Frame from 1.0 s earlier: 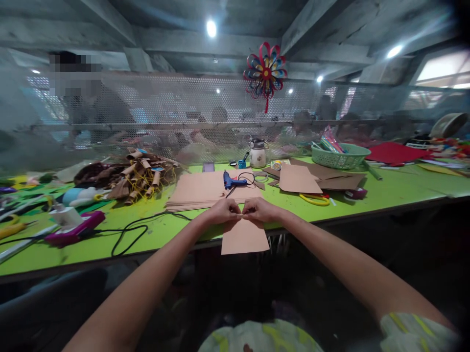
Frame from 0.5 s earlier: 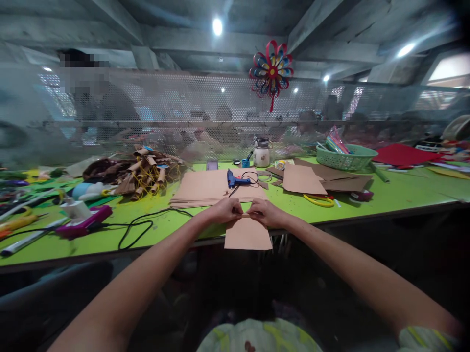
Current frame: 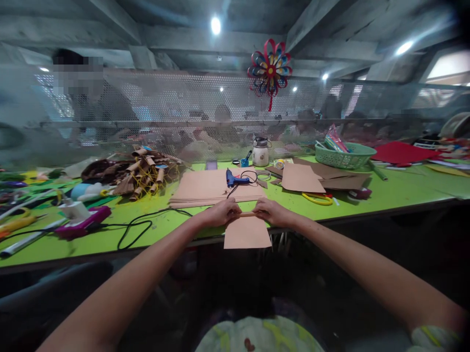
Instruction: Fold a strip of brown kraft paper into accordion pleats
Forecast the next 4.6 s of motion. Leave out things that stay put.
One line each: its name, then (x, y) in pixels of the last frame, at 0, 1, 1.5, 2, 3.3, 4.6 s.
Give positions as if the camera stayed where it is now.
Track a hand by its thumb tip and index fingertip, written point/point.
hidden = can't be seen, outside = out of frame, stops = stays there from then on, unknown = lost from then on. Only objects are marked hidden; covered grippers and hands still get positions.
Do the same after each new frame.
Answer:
brown kraft paper strip: (248, 231) (247, 231) (246, 233) (246, 233) (244, 238) (248, 250)
left hand: (237, 215)/(240, 216) (236, 215)/(239, 219) (238, 221)/(241, 222) (241, 216)/(239, 221) (237, 223)/(239, 222) (242, 230)/(238, 237)
right hand: (255, 214)/(253, 216) (256, 214)/(254, 216) (256, 221)/(255, 220) (261, 225)/(259, 225) (256, 226)/(253, 222) (257, 226)/(253, 226)

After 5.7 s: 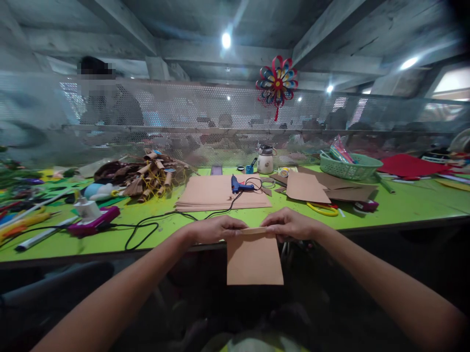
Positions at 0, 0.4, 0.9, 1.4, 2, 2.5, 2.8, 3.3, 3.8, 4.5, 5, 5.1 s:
brown kraft paper strip: (254, 256) (256, 254) (264, 287) (258, 254) (251, 239) stops
left hand: (246, 235)/(250, 238) (245, 230)/(238, 238) (253, 254)/(262, 256) (252, 227)/(257, 230) (248, 223)/(246, 225) (247, 223)/(247, 223) (248, 223)/(248, 223) (246, 223)/(246, 225) (241, 222)/(245, 227) (243, 227)/(245, 228) (245, 223)/(242, 225) (245, 223)/(243, 224)
right hand: (266, 233)/(261, 234) (273, 226)/(264, 226) (272, 252)/(259, 242) (267, 228)/(268, 225) (250, 222)/(252, 223) (253, 223)/(252, 223) (253, 223)/(252, 223) (255, 224)/(256, 226) (263, 224)/(262, 226) (266, 227)/(262, 229) (259, 228)/(259, 223) (258, 226)/(261, 225)

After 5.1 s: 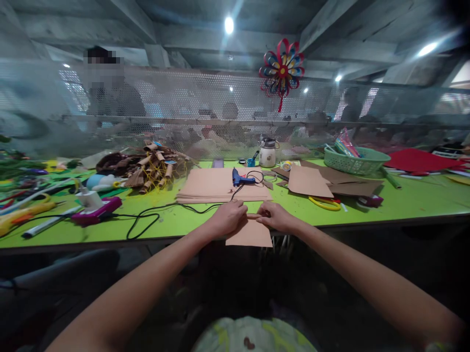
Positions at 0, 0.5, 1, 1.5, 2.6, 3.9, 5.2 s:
brown kraft paper strip: (250, 232) (249, 231) (248, 230) (249, 230) (251, 233) (250, 235) (252, 248)
left hand: (245, 215)/(242, 217) (240, 218)/(240, 220) (237, 222)/(238, 223) (236, 223)/(240, 224) (240, 218)/(235, 226) (241, 220)/(246, 215) (261, 226)/(267, 234)

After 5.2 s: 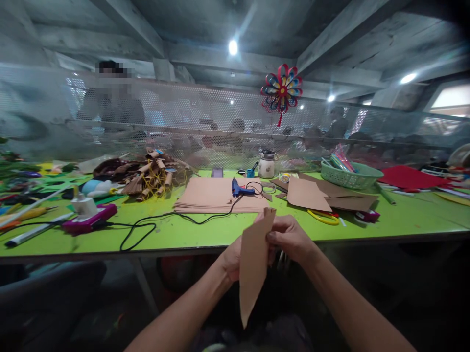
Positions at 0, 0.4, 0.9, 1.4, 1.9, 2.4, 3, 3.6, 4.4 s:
brown kraft paper strip: (254, 263) (256, 251) (248, 248) stops
left hand: (264, 240)/(269, 249) (242, 210)/(242, 211) (246, 227)/(243, 229) (247, 227)/(246, 229) (249, 231)/(249, 232) (252, 231)/(247, 232) (248, 230)/(244, 236) (235, 233)/(235, 240) (241, 234)/(236, 240)
right hand: (267, 236)/(255, 233) (256, 236)/(261, 237) (248, 232)/(248, 231) (248, 230)/(249, 231) (254, 231)/(254, 233) (255, 231)/(255, 234) (261, 233)/(263, 236) (275, 237)/(268, 240) (268, 242)/(264, 242)

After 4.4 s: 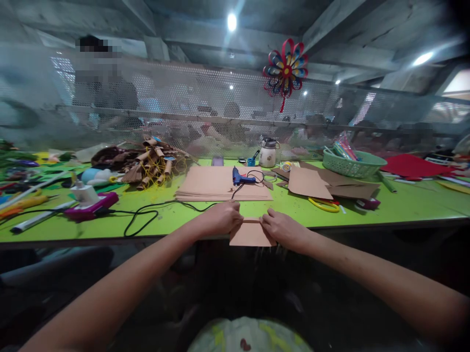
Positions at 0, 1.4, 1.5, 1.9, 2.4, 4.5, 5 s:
brown kraft paper strip: (251, 233) (256, 230) (256, 229) (260, 235) (257, 244) (252, 243) (249, 235)
left hand: (242, 221)/(237, 227) (251, 221)/(252, 220) (252, 219)/(251, 222) (251, 221)/(252, 227) (256, 228)/(250, 230) (246, 220)/(252, 222) (250, 218)/(248, 219)
right hand: (268, 228)/(264, 228) (261, 219)/(259, 221) (260, 219)/(260, 222) (258, 221)/(262, 226) (267, 225)/(267, 228) (265, 229)/(263, 229) (252, 221)/(254, 223)

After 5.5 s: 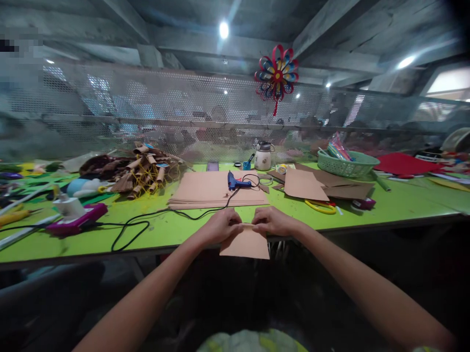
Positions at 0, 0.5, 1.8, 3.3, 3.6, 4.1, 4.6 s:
brown kraft paper strip: (246, 242) (246, 241) (246, 241) (252, 235) (255, 218) (266, 224) (257, 222)
left hand: (242, 226)/(240, 227) (243, 227)/(245, 226) (239, 232)/(242, 233) (239, 223)/(241, 221) (240, 217)/(240, 208) (252, 231)/(257, 214) (251, 219)/(254, 215)
right hand: (254, 229)/(253, 230) (255, 228)/(253, 231) (265, 230)/(261, 237) (269, 218)/(268, 222) (281, 204)/(260, 214) (260, 219)/(253, 215) (262, 228)/(252, 214)

